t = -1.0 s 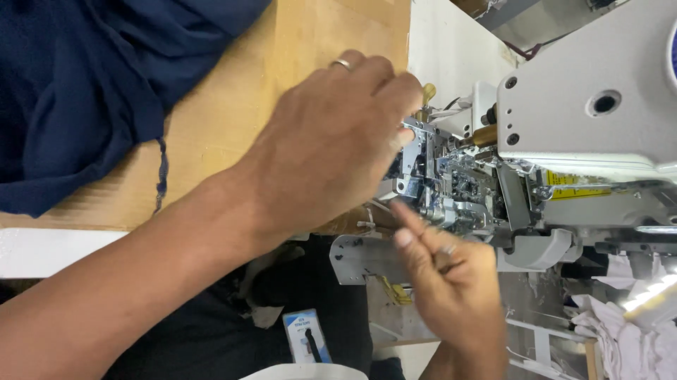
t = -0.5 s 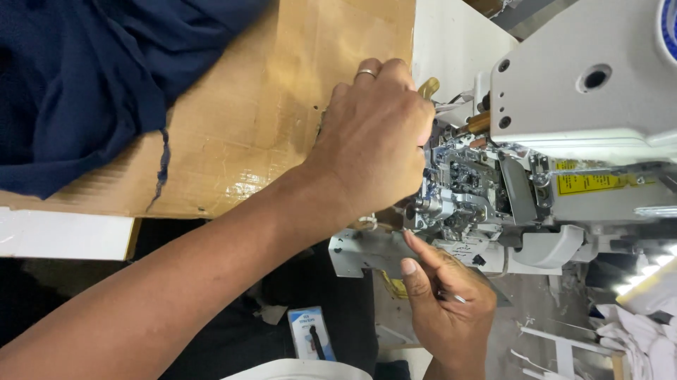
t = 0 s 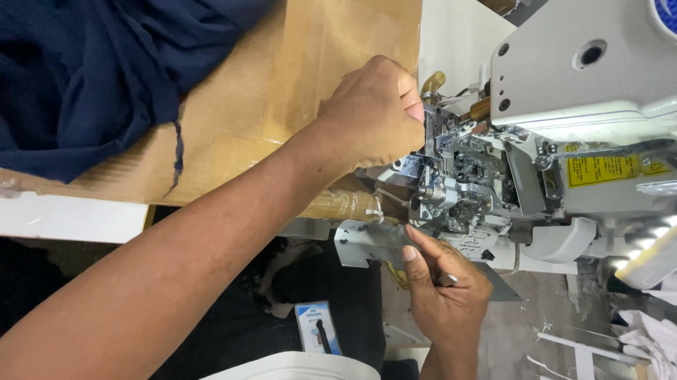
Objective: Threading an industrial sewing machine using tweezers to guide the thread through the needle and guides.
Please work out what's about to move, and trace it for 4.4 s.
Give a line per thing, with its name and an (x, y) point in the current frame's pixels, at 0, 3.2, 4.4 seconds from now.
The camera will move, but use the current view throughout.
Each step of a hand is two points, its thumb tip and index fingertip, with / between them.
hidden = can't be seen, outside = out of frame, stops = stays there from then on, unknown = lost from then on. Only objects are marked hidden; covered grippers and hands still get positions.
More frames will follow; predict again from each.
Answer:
metal tweezers: (447, 279) hidden (486, 340)
left hand: (392, 137)/(404, 139) (350, 133)/(361, 155) (412, 143)/(398, 90)
right hand: (408, 250)/(412, 228) outside/(664, 310) (457, 303)/(443, 275)

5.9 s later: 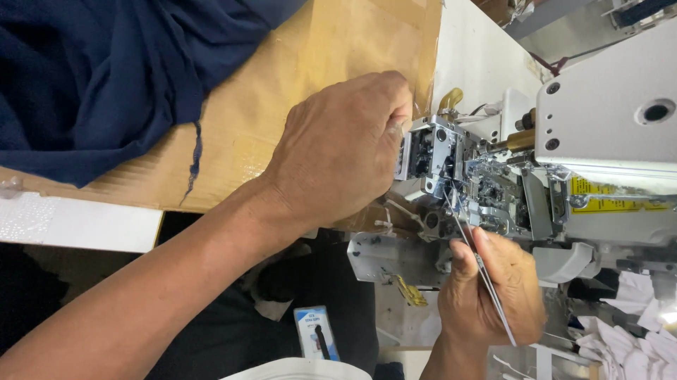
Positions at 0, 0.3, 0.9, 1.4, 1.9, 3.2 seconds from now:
metal tweezers: (481, 268) (482, 266) (477, 262) (476, 249) stops
thin sewing thread: (425, 160) (449, 181) (424, 151) (423, 149) (427, 150) hidden
left hand: (380, 125)/(387, 139) (429, 170)/(402, 176) (384, 136)/(389, 138) (388, 132)/(384, 139) (406, 140)/(394, 128) (438, 144)/(444, 140)
right hand: (462, 243)/(474, 237) (464, 242)/(476, 237) (461, 235)/(466, 231) (465, 220)/(469, 218) (470, 219)/(469, 218) (463, 219)/(468, 216)

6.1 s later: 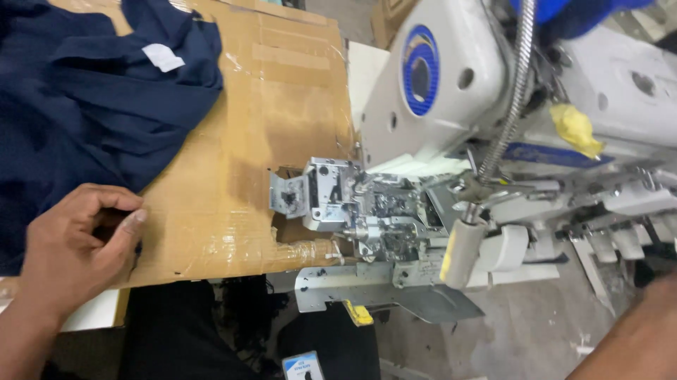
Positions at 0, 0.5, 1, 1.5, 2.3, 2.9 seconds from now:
metal tweezers: hidden (387, 210) (391, 208) (400, 229) (420, 260) (412, 239)
left hand: (139, 214)/(138, 207) (133, 214)/(133, 210) (136, 213)/(134, 210) (136, 214)/(134, 210) (324, 199)/(325, 204) (288, 144)/(278, 138)
right hand: (602, 361)/(594, 361) (383, 207)/(380, 187) (394, 194)/(379, 196) (385, 217)/(384, 225) (390, 252)/(396, 255) (395, 213)/(391, 215)

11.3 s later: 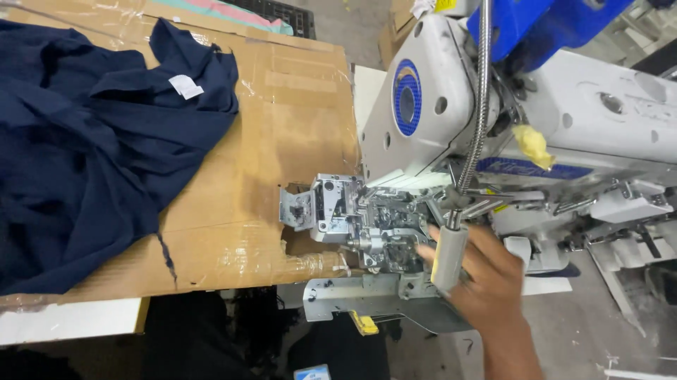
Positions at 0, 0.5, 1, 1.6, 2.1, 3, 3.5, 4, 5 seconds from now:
metal tweezers: hidden (392, 243) (415, 254) (404, 298) (407, 236) (462, 321) outside hidden hidden
right hand: (443, 252)/(444, 241) (402, 231)/(391, 213) (406, 232)/(390, 221) (391, 276)/(389, 271) (395, 225)/(384, 214) (521, 360)/(519, 373) (461, 358)/(450, 354) outside (413, 280)/(399, 278)

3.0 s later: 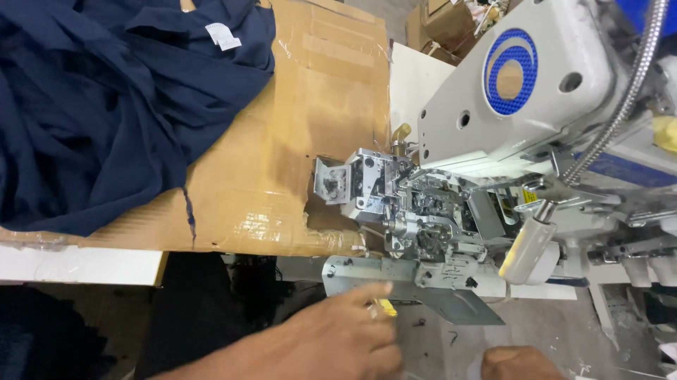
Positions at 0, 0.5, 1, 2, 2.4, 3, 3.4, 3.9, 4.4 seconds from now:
metal tweezers: (484, 311) (518, 373) hidden hidden hidden (444, 281) (435, 274) (441, 279) (517, 329)
thin sewing thread: hidden hidden hidden hidden hidden (394, 276) (370, 269) (378, 256) (382, 249)
left hand: (405, 353)/(391, 356) (190, 378)/(198, 364) outside/(372, 338) (286, 289)/(246, 333) (242, 293)/(271, 259) (392, 297)/(401, 283) (364, 288)/(369, 271) (375, 256)/(357, 272) (379, 241)/(359, 280)
right hand: (519, 354)/(517, 366) (477, 347)/(466, 341) (345, 369)/(352, 362) (434, 265)/(419, 262) (431, 327)/(417, 311) (400, 264)/(389, 268) (383, 259)/(376, 256) (406, 257)/(398, 252) (557, 344)/(500, 309)

